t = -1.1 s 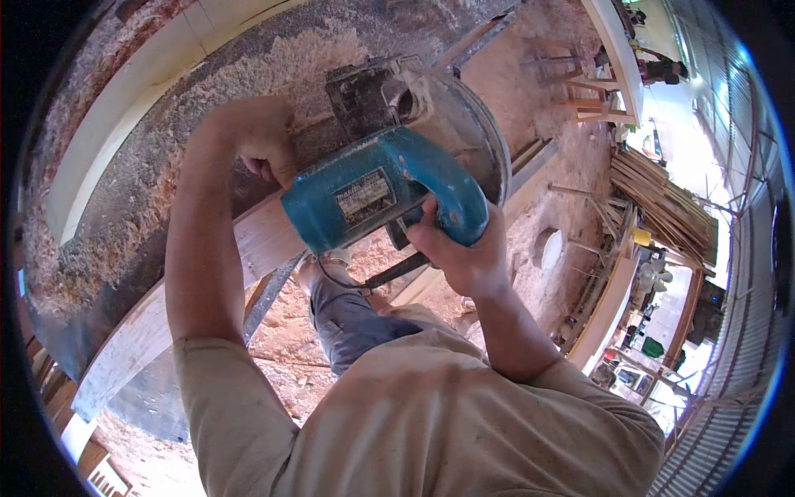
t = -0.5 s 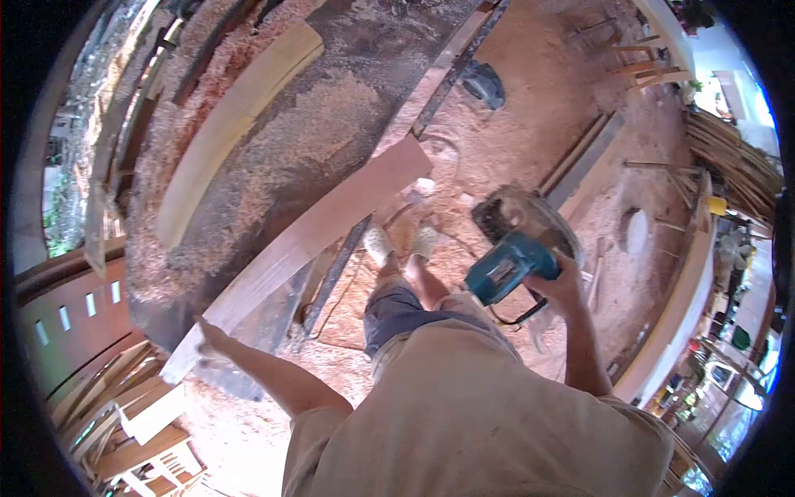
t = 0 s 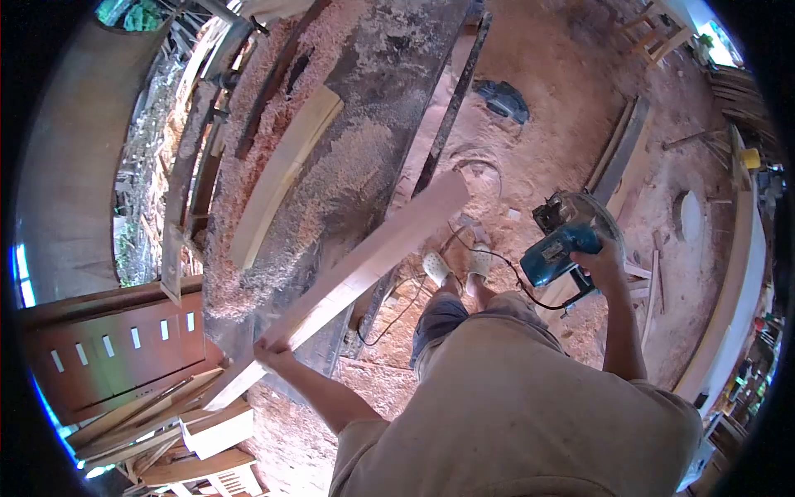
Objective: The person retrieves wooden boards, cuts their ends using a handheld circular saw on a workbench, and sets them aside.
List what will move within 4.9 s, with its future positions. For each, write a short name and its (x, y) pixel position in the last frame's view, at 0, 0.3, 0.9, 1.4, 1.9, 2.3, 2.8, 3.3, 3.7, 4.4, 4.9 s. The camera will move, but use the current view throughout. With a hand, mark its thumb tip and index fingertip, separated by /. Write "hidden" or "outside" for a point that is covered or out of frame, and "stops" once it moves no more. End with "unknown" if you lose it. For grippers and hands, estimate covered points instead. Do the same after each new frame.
teal handheld circular saw: (569, 244) (567, 237) (567, 248) (573, 252) (514, 251) (475, 226) (452, 225) stops
curved pinkish wooden board: (342, 283) (204, 357) (341, 238) (350, 231) stops
left hand: (251, 335)/(254, 333) (137, 350)/(132, 353) (319, 261)/(317, 254) (341, 255)/(325, 248) (359, 246)/(340, 233) (355, 196)/(351, 191) (352, 193)/(349, 190) (356, 200)/(351, 195) (356, 188)/(356, 193) (356, 182)/(355, 190) (356, 182)/(356, 190)
right hand: (574, 255)/(577, 240) (572, 247)/(575, 231) (576, 260)/(579, 247) (576, 268)/(579, 254) (534, 280)/(534, 254) (492, 256)/(499, 234) (465, 255)/(475, 233) (461, 267)/(468, 252) stops

